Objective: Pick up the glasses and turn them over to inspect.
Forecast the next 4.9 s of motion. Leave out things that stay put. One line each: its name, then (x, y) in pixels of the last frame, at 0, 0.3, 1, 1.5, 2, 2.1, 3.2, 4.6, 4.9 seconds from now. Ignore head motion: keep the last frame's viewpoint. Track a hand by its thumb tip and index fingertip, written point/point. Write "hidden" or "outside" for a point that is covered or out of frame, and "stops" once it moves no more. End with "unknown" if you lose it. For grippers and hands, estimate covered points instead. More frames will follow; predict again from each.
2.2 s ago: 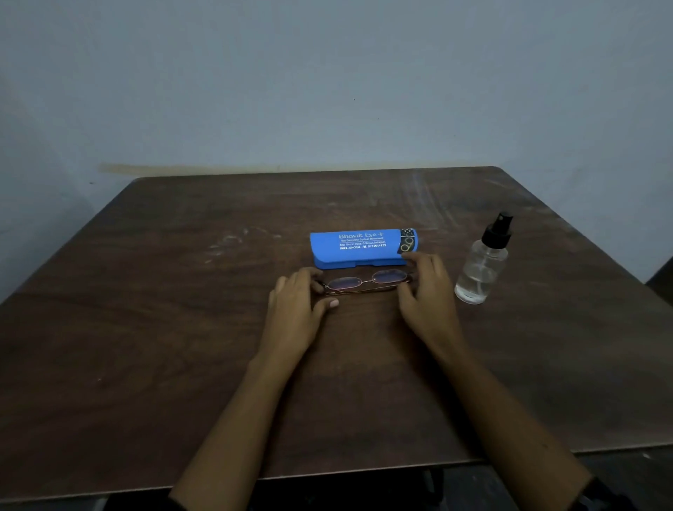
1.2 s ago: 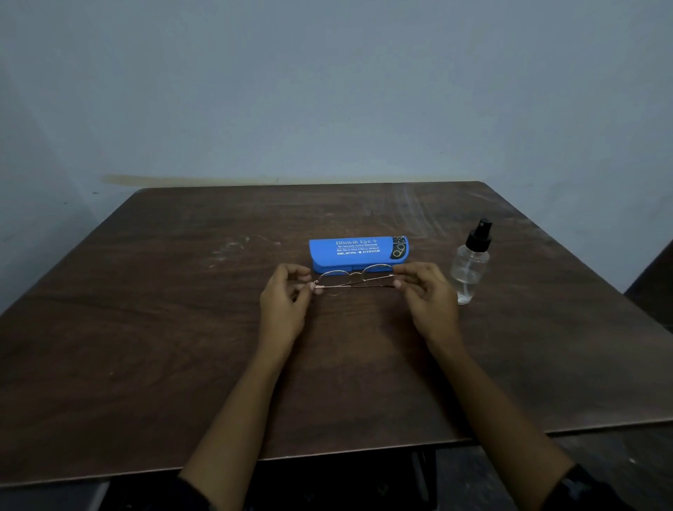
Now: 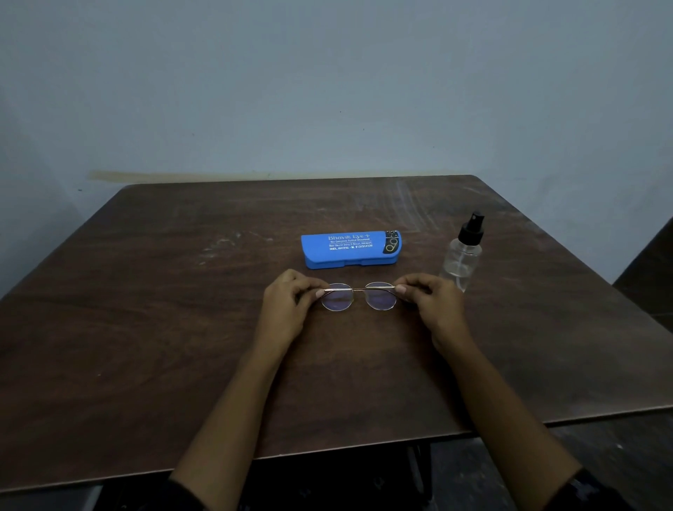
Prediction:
metal-framed glasses: (359, 294) (358, 298) (358, 297) (357, 294) (356, 294) (357, 294) (352, 277) (343, 259) (345, 262)
left hand: (318, 287)/(326, 279) (317, 290)/(329, 286) (310, 290)/(315, 288) (313, 289)/(314, 287) (310, 289)/(313, 287) (311, 288)/(313, 288) (305, 281)/(311, 275) (293, 265)/(304, 254) (292, 268)/(304, 258)
right hand: (397, 287)/(392, 286) (398, 289)/(391, 283) (399, 289)/(392, 285) (395, 286)/(388, 282) (398, 284)/(392, 281) (399, 282)/(393, 281) (400, 274)/(399, 271) (395, 260)/(393, 248) (393, 263)/(393, 246)

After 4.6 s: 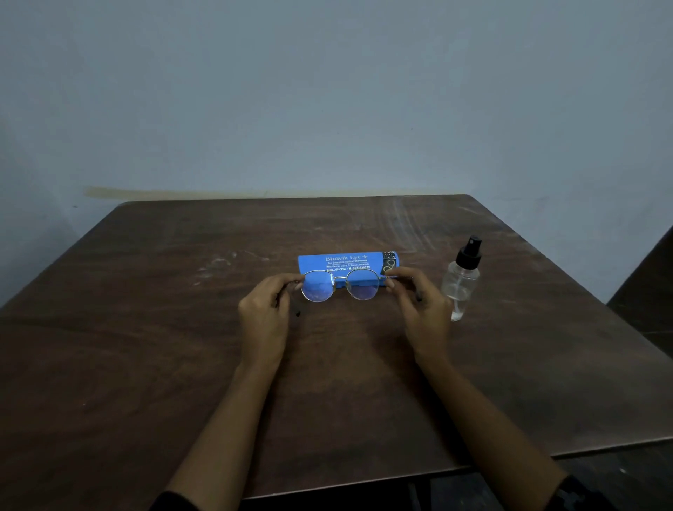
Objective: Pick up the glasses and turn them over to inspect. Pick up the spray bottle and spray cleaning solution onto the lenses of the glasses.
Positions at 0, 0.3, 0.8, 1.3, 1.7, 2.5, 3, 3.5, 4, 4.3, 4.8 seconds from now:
metal-framed glasses: (341, 282) (342, 285) (339, 282) (335, 278) (332, 273) (297, 258) stops
clear spray bottle with black nozzle: (461, 280) (461, 280) (461, 280) (462, 292) (425, 324) (322, 305) (328, 300) (353, 294) stops
left hand: (290, 288)/(301, 277) (289, 291)/(302, 280) (287, 290)/(301, 281) (285, 287)/(295, 283) (284, 285)/(291, 281) (250, 280)/(260, 269) (246, 281)/(257, 269) (244, 282)/(255, 268) stops
right hand: (393, 283)/(391, 271) (391, 287)/(391, 269) (430, 280)/(492, 233) (428, 287)/(487, 227) (403, 317)/(431, 247) (304, 308)/(287, 256) (314, 299)/(303, 234) (336, 289)/(331, 244) stops

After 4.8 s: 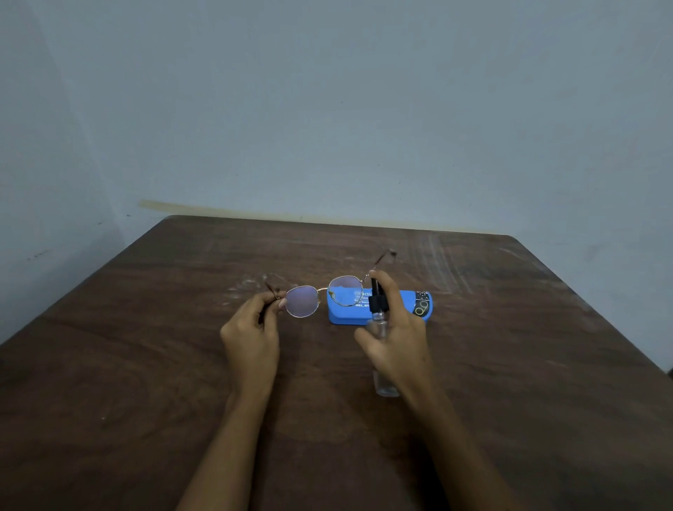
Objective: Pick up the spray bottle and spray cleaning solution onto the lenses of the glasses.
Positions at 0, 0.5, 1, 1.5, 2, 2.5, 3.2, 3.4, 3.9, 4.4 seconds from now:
metal-framed glasses: (324, 293) (319, 274) (299, 261) (307, 267) (314, 269) (315, 271) (324, 278) stops
clear spray bottle with black nozzle: (381, 336) (363, 340) (338, 323) (334, 333) (336, 335) (342, 329) (383, 311) (385, 314) (383, 314) (380, 313)
left hand: (271, 304)/(279, 295) (282, 299)/(285, 295) (275, 303)/(281, 297) (279, 307)/(284, 302) (284, 309)/(292, 301) (284, 310)/(291, 303) (289, 313)/(298, 307) stops
right hand: (361, 329)/(365, 277) (345, 337)/(346, 272) (318, 326)/(312, 260) (312, 333)/(307, 280) (315, 335)/(310, 277) (321, 328)/(322, 268) (369, 306)/(378, 248) (369, 307)/(378, 254) (367, 309)/(373, 256) (365, 310)/(371, 247)

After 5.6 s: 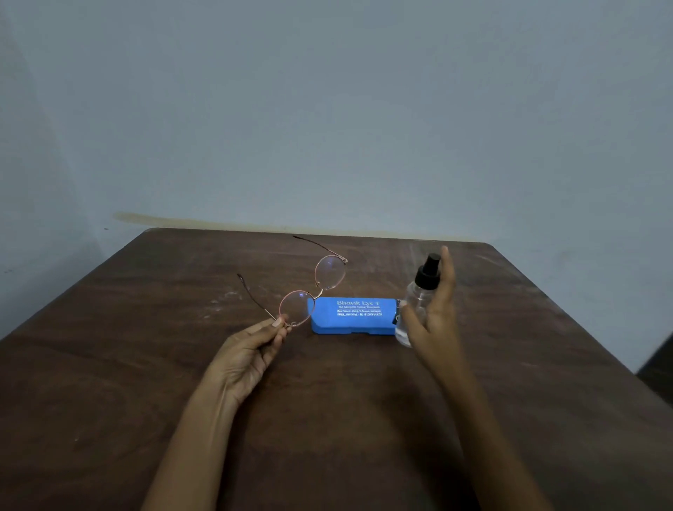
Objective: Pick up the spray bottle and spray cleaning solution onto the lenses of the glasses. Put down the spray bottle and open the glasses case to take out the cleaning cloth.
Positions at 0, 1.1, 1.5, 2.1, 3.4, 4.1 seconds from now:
metal-framed glasses: (314, 292) (352, 333) (356, 345) stops
clear spray bottle with black nozzle: (417, 301) (479, 330) stops
left hand: (281, 326)/(291, 320) (308, 338)/(315, 328) (310, 341)/(319, 332) (315, 351)/(320, 340) (292, 334)/(300, 310) (322, 319)/(317, 284)
right hand: (405, 302)/(439, 247) (483, 311)/(511, 283) (405, 333)/(400, 322) (417, 345)/(409, 338) (430, 350)/(418, 331) (375, 322)/(377, 294)

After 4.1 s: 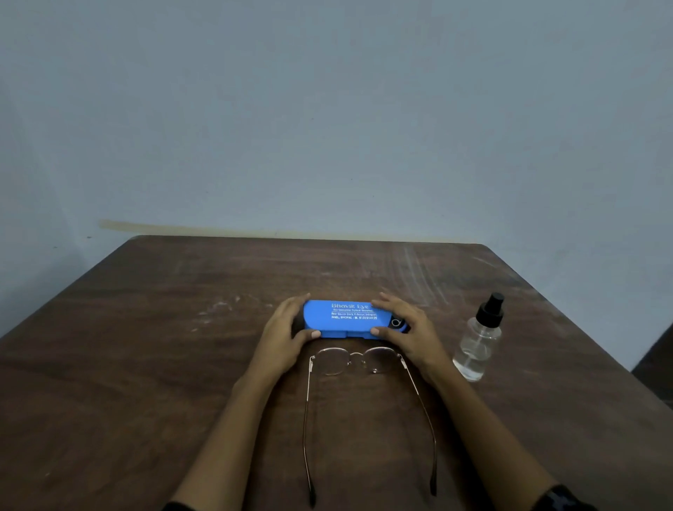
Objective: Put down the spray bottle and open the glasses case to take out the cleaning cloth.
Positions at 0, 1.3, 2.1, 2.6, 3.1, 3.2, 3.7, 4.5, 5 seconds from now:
yellow cleaning cloth: hidden hidden (348, 321) (348, 321) (348, 321) (348, 321) (346, 320) (355, 312) (381, 308)
left hand: (316, 330)/(309, 293) (323, 316)/(303, 285) (320, 338)/(306, 302) (318, 339)/(306, 301) (320, 338)/(305, 300) (320, 337)/(304, 301) (321, 338)/(305, 299) (320, 339)/(304, 297) (326, 320)/(292, 293)
right hand: (371, 332)/(372, 301) (359, 318)/(356, 300) (367, 290)/(366, 283) (387, 271)/(387, 273) (387, 289)/(405, 284) (383, 298)/(394, 298) (383, 321)/(376, 318) (391, 303)/(388, 306) (396, 284)/(394, 283)

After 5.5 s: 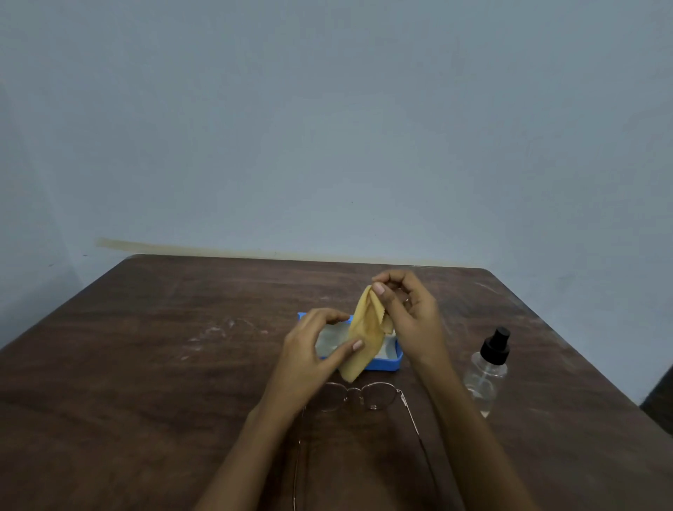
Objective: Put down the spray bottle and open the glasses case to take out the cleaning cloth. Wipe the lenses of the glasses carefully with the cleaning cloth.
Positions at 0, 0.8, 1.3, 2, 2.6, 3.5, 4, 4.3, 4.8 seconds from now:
yellow cleaning cloth: (365, 333) (345, 330) (350, 327) (353, 340) (351, 373) (378, 368) (378, 369) (371, 385) (407, 388)
left hand: (359, 340)/(349, 320) (327, 328)/(322, 316) (325, 334)/(322, 329) (331, 325)/(338, 330) (355, 329)/(367, 350) (337, 319)/(345, 331) (367, 377)/(357, 376) (367, 360)/(361, 361) (292, 381)/(318, 358)
right hand: (374, 284)/(372, 281) (376, 323)/(372, 301) (385, 323)/(384, 319) (376, 322)/(376, 316) (361, 326)/(351, 319) (380, 365)/(364, 358) (386, 354)/(379, 354) (385, 381)/(376, 352) (410, 379)/(401, 381)

